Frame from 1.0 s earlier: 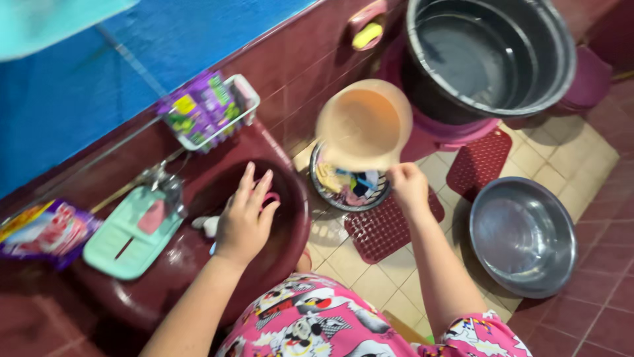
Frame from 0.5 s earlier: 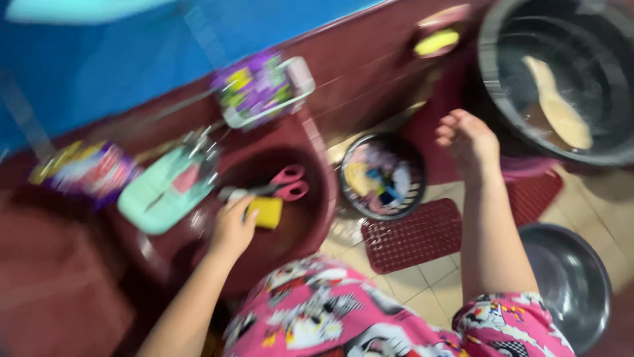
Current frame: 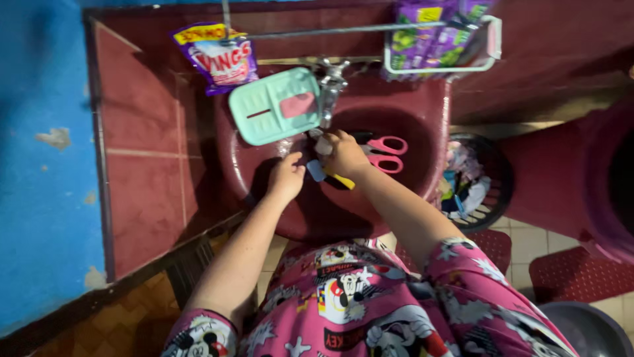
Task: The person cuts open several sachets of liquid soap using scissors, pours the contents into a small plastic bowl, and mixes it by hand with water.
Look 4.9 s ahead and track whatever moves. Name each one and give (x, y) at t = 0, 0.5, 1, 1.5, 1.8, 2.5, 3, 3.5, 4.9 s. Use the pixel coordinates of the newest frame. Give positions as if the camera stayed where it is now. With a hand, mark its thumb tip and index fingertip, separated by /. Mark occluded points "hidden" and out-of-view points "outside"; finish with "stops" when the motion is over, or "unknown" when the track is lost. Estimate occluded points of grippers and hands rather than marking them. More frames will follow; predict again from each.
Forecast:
beige plastic water dipper: outside outside outside outside outside outside outside outside (404, 173)
small white cup with purple rim: (323, 146) (326, 140) (448, 161) outside outside outside outside outside (329, 182)
left hand: (303, 167)/(301, 155) (326, 153)/(324, 144) (424, 174)/(426, 136) outside outside outside outside outside (330, 160)/(339, 158)
right hand: (329, 157)/(323, 137) (348, 150)/(344, 137) (437, 178)/(432, 170) outside outside outside outside outside (420, 200)/(419, 212)

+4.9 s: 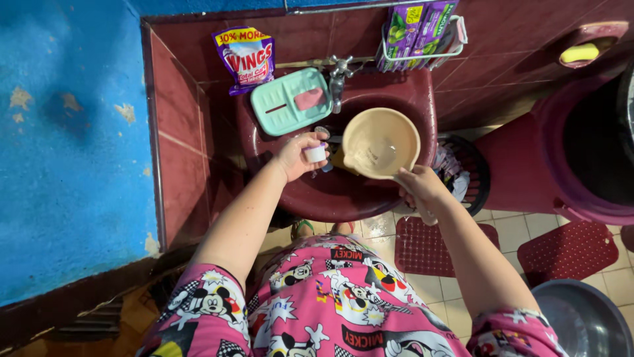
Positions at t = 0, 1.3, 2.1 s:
beige plastic water dipper: (381, 144) (329, 132) (329, 132)
small white cup with purple rim: (314, 153) (317, 142) (326, 139)
left hand: (315, 138)/(322, 137) (314, 126)/(322, 126) (318, 130)/(326, 124)
right hand: (398, 169)/(398, 181) (322, 133)/(320, 134) (321, 156)/(320, 126)

